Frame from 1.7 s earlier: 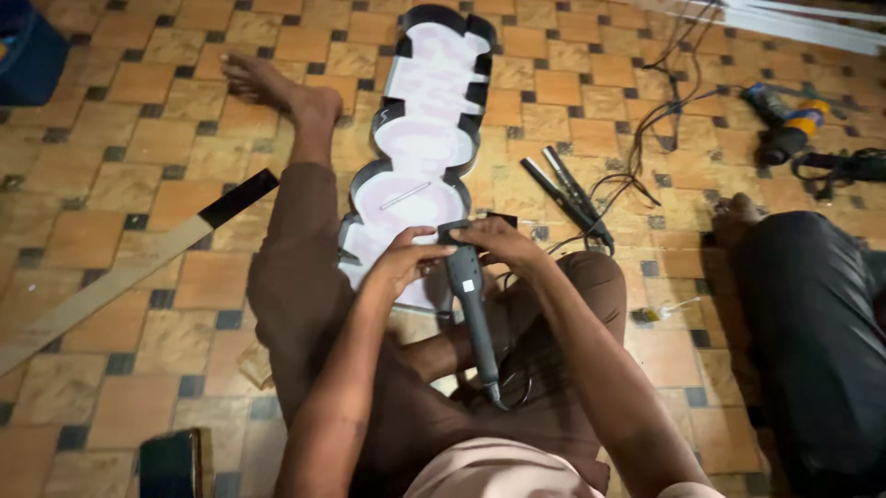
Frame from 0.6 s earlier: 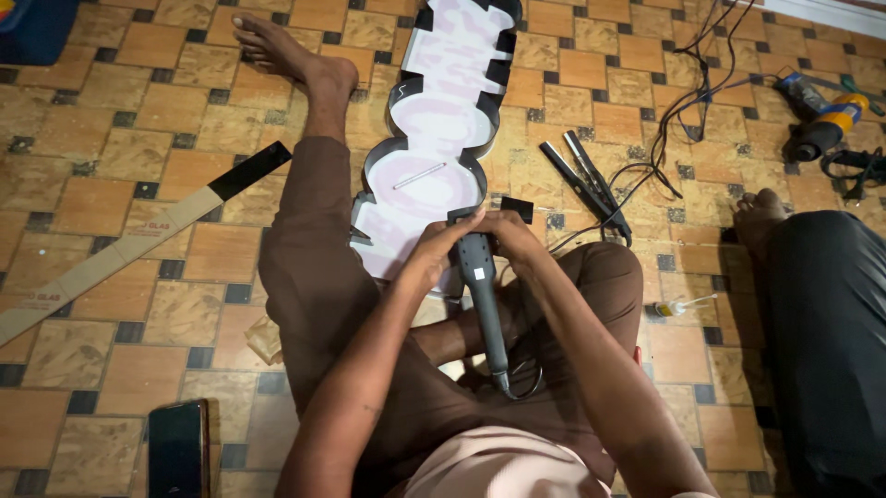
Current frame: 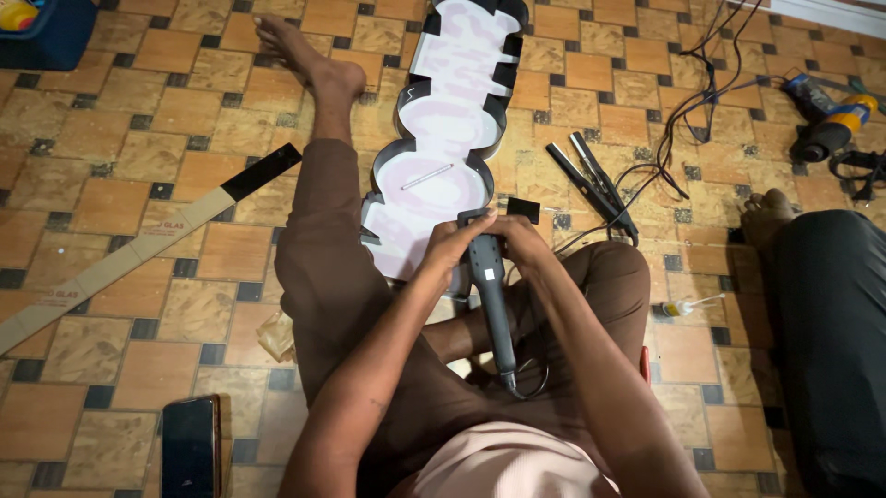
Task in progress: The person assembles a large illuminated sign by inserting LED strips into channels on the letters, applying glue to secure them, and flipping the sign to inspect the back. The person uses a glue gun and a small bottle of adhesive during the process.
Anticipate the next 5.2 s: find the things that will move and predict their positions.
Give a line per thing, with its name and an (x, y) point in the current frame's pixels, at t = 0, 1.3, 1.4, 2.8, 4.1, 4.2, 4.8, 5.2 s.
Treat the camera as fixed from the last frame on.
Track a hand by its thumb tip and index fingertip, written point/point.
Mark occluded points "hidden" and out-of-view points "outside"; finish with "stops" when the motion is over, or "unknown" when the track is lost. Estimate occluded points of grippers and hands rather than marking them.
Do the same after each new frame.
wide black hair straightener: (491, 296) (529, 256) (520, 254) (493, 274) (514, 298) (513, 295) (502, 288) (486, 283)
left hand: (492, 211)/(491, 224) (527, 132)/(523, 149) (524, 140)/(521, 151) (495, 179)/(492, 186) (516, 201)/(512, 208) (515, 198)/(511, 206) (506, 191)/(466, 174) (490, 185)/(445, 161)
right hand: (473, 217)/(465, 223) (511, 150)/(496, 158) (510, 150)/(496, 162) (487, 183)/(478, 190) (506, 206)/(495, 210) (505, 204)/(494, 208) (497, 196)/(485, 203) (482, 185)/(473, 196)

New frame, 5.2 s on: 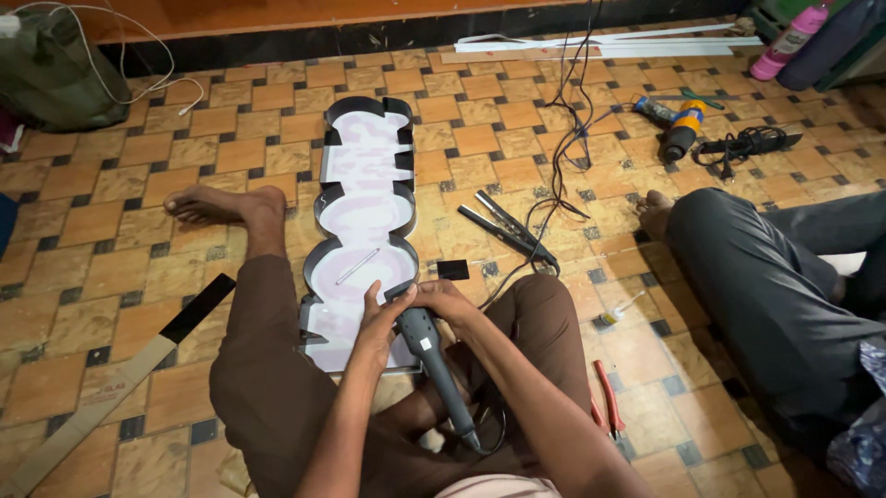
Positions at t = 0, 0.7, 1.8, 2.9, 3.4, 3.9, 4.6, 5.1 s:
wide black hair straightener: (432, 364) (415, 367) (438, 348) (466, 380) (463, 377) (467, 377) (469, 379) (474, 383)
left hand: (410, 294)/(377, 283) (553, 339)/(617, 247) (851, 450)/outside (425, 308)/(428, 315) (425, 310)/(427, 314) (429, 308)/(430, 316) (437, 310)/(427, 315) (446, 310)/(438, 318)
right hand: (406, 294)/(403, 303) (386, 312)/(394, 315) (408, 293)/(412, 299) (435, 313)/(433, 318) (435, 314)/(433, 319) (437, 314)/(436, 319) (438, 319)/(437, 309) (442, 324)/(445, 298)

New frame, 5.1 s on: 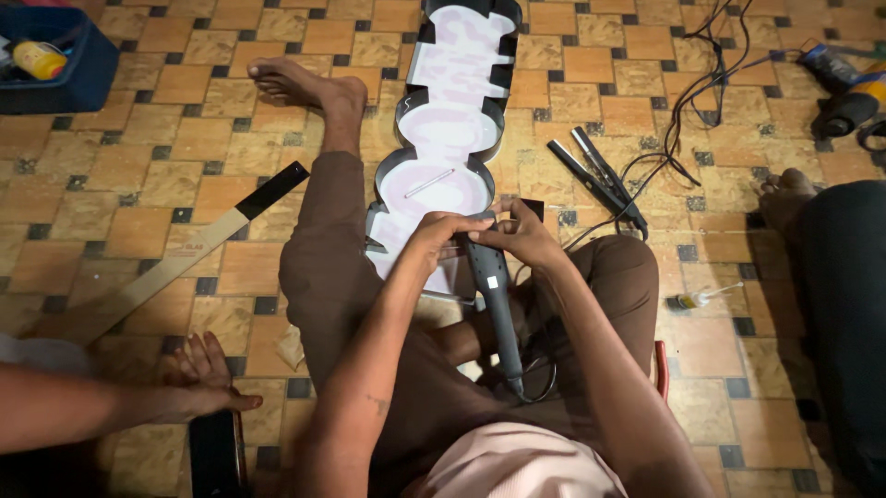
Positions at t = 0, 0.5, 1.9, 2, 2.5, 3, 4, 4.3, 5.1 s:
wide black hair straightener: (496, 303) (495, 308) (503, 315) (503, 315) (506, 315) stops
left hand: (486, 223)/(476, 230) (481, 234)/(479, 234) (490, 242)/(489, 245) (491, 242)/(489, 245) (494, 243)/(492, 245) stops
right hand: (478, 236)/(488, 211) (539, 223)/(541, 214) (540, 259)/(540, 254) (541, 258)/(541, 255) (542, 260)/(543, 255) stops

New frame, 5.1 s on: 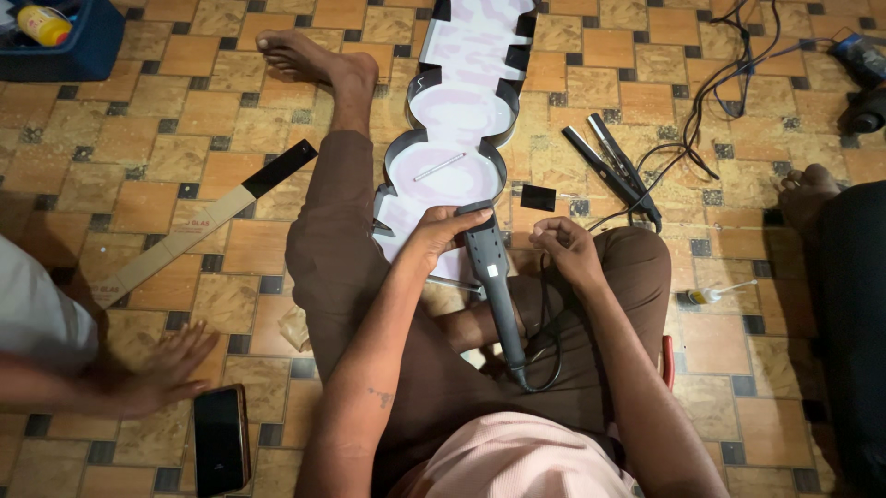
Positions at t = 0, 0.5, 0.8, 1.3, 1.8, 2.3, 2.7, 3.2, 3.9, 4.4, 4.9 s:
wide black hair straightener: (496, 289) (497, 291) (562, 229) (579, 217) (559, 241) (540, 239) (521, 255) (552, 265) (558, 266) (540, 257) (540, 255)
thin metal rod: (439, 166) (439, 166) (439, 166) (439, 166) (439, 166) (439, 166) (439, 166) (400, 217) (590, 167) (555, 201) (540, 199)
small black acrylic piece: hidden hidden hidden hidden hidden (531, 188) (514, 199) (559, 220) (578, 222) (564, 217) (564, 215)
left hand: (485, 214)/(484, 217) (490, 217)/(488, 221) (558, 146)/(541, 155) (470, 217)/(460, 208) (493, 239)/(486, 227) (551, 246)/(549, 247) (540, 265)/(525, 252) (564, 286)/(558, 278) (568, 291)/(545, 268) (546, 287)/(527, 263) (547, 284)/(529, 262)
right hand: (539, 235)/(537, 230) (508, 304)/(494, 298) (560, 234)/(550, 235) (570, 228)/(587, 210) (551, 257)/(570, 229) (536, 262)/(554, 237) (528, 305)/(544, 261) (421, 252)/(413, 240) (624, 189)/(627, 185) (587, 231)/(592, 226) (578, 245)/(573, 236)

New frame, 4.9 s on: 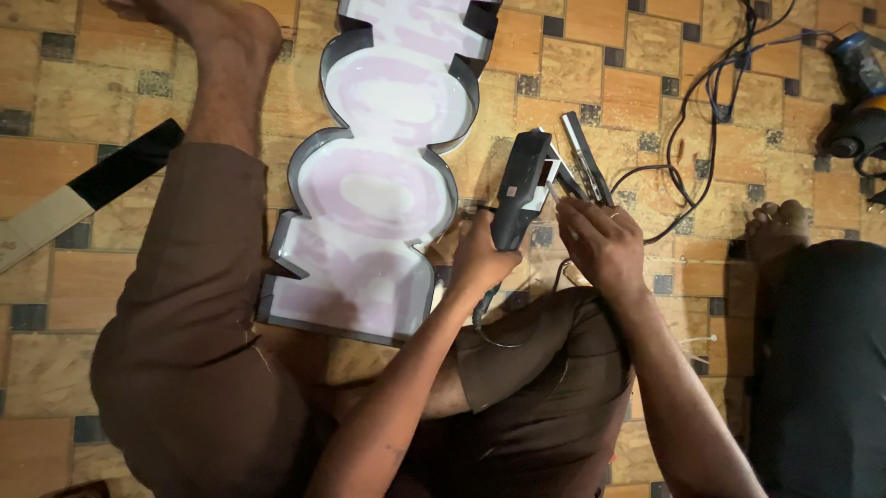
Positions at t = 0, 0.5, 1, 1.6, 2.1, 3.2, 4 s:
wide black hair straightener: (512, 219) (511, 217) (510, 218) (512, 219) (507, 224) (503, 199) (477, 167)
thin metal rod: (570, 202) (584, 205) (586, 198) (593, 187) (583, 186) (643, 173) hidden
left hand: (518, 253)/(498, 225) (516, 252)/(494, 217) (514, 252)/(494, 218) (517, 253)/(498, 219) (512, 256)/(492, 228) (512, 225)/(505, 205) (474, 184)/(466, 172)
right hand: (564, 217)/(561, 207) (578, 206)/(582, 198) (580, 200)/(586, 192) (590, 189)/(589, 184) (575, 189)/(575, 183) (635, 170)/(631, 173) (543, 226)/(539, 221)

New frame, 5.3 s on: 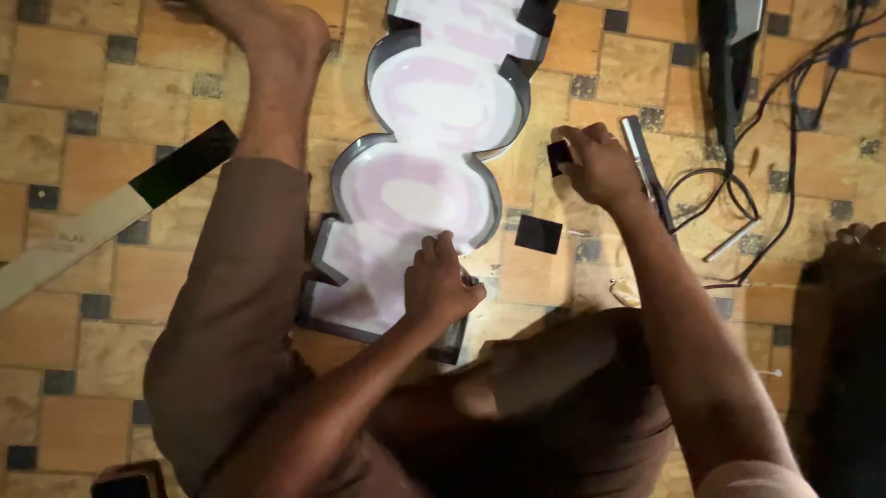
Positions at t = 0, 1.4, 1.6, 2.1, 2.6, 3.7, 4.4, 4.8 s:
small black acrylic piece: (559, 158) (469, 257) (464, 259) (445, 259) (450, 256) (452, 257) (448, 258) (457, 259)
left hand: (479, 287)/(447, 235) (447, 277)/(461, 254) (443, 279)/(459, 262) (435, 279)/(447, 249) (434, 265)/(452, 256) (430, 281)/(450, 260) (438, 251)/(404, 203) (448, 259)/(437, 265)
right hand: (564, 169)/(560, 135) (478, 269)/(474, 253) (476, 271)/(464, 256) (449, 267)/(445, 258) (454, 256)/(442, 245) (465, 267)/(457, 256) (464, 267)/(452, 254) (468, 268)/(445, 247)

